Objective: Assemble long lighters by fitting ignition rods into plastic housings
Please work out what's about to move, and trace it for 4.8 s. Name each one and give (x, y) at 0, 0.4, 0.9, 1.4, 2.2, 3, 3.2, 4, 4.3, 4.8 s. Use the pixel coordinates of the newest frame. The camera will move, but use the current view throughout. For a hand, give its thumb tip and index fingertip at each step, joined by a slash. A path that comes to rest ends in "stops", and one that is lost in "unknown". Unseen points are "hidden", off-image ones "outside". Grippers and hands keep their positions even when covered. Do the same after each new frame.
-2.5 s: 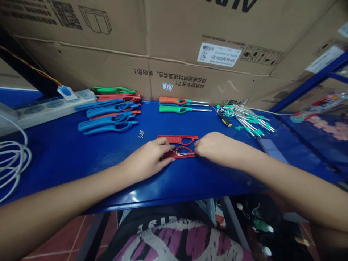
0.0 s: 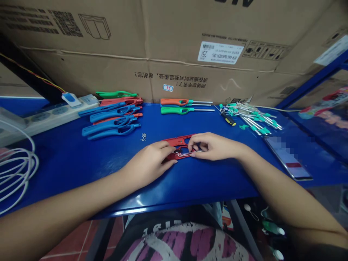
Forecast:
small green plastic trigger: hidden hidden hidden hidden hidden hidden hidden hidden (242, 126) (212, 125)
left hand: (174, 159)/(177, 154) (174, 159)/(176, 157) (175, 161)/(178, 155) (164, 165)/(174, 152) (176, 162)/(181, 160) (175, 165)/(180, 162) (176, 163)/(180, 162) (175, 162)/(180, 159) (174, 162)/(181, 157) (172, 159)/(180, 153)
right hand: (194, 155)/(191, 152) (194, 156)/(193, 155) (192, 159)/(196, 159) (192, 160)/(196, 157) (191, 160)/(188, 158) (191, 160)/(184, 160) (191, 161)/(183, 160) (218, 120)/(212, 115) (248, 130)/(240, 125) (215, 126)/(210, 126)

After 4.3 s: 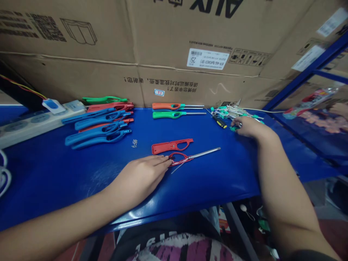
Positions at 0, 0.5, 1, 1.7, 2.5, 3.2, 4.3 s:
red lighter housing with metal rod: (175, 159) (174, 160) (173, 160) (174, 160) (169, 161) stops
small green plastic trigger: (233, 128) (204, 128) (200, 137) (198, 133) (176, 157) stops
right hand: (239, 132)/(231, 127) (207, 129)/(202, 129) (202, 139)/(200, 134) (201, 134)/(202, 132) (184, 157)/(183, 159) (183, 158)/(183, 161) (181, 163)/(172, 154)

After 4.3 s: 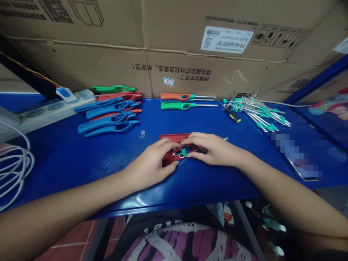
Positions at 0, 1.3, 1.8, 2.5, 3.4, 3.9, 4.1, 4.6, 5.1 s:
left hand: (177, 161)/(184, 150) (178, 158)/(183, 152) (178, 159)/(184, 152) (177, 158)/(183, 150) (178, 154)/(181, 144) (178, 150)/(180, 141) (178, 150)/(179, 144) (181, 155)/(185, 148) (179, 161)/(187, 154)
right hand: (189, 156)/(181, 147) (188, 161)/(182, 146) (184, 157)/(183, 154) (184, 155)/(185, 154) (183, 155)/(187, 151) (185, 152)/(191, 150) (185, 152)/(189, 149) (187, 150)/(192, 147) (191, 154)/(194, 147)

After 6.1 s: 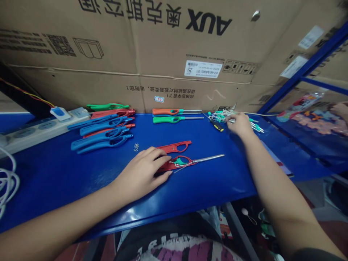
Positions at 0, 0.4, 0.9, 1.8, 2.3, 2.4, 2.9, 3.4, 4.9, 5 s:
clear lighter gas tank: hidden hidden hidden (218, 118) (175, 155) (174, 155) (169, 155) (164, 154) (165, 160) (165, 160)
left hand: (170, 171)/(173, 160) (171, 172)/(173, 160) (172, 174)/(174, 154) (172, 166)/(176, 148) (170, 163)/(176, 149) (170, 162)/(176, 154) (173, 159)/(170, 158) (174, 155)/(166, 156) (174, 162)/(169, 161) (174, 162)/(169, 162)
right hand: (228, 122)/(226, 122) (231, 123)/(232, 118) (228, 124)/(229, 120) (205, 119)/(209, 120) (182, 156)/(175, 153) (183, 153)/(178, 154) (182, 150)/(180, 150) (183, 167)/(181, 169) (180, 156)/(179, 158) (180, 157)/(179, 158)

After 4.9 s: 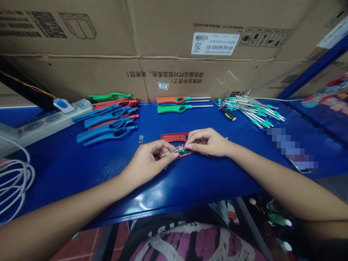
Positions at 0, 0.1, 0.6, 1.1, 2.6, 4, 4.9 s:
clear lighter gas tank: (170, 152) (170, 152) (171, 152) (175, 154) (167, 156) (168, 158) (169, 160)
left hand: (180, 155)/(175, 154) (180, 155)/(175, 154) (181, 155)/(176, 155) (182, 158)/(180, 157) (174, 159)/(176, 157) (168, 160)/(174, 160) (171, 161)/(173, 160)
right hand: (187, 149)/(186, 150) (187, 149)/(186, 150) (187, 149)/(186, 151) (186, 153)/(187, 155) (186, 141)/(186, 143) (185, 144)/(183, 145) (189, 159)/(177, 158)

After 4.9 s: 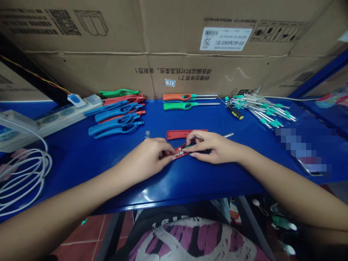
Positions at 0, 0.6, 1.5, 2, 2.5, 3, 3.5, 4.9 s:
right hand: (194, 155)/(183, 154) (193, 154)/(182, 153) (193, 154)/(183, 152) (194, 154)/(185, 154) (194, 153)/(186, 153) (202, 134)/(197, 133) (203, 141)/(199, 139) (200, 150)/(197, 144)

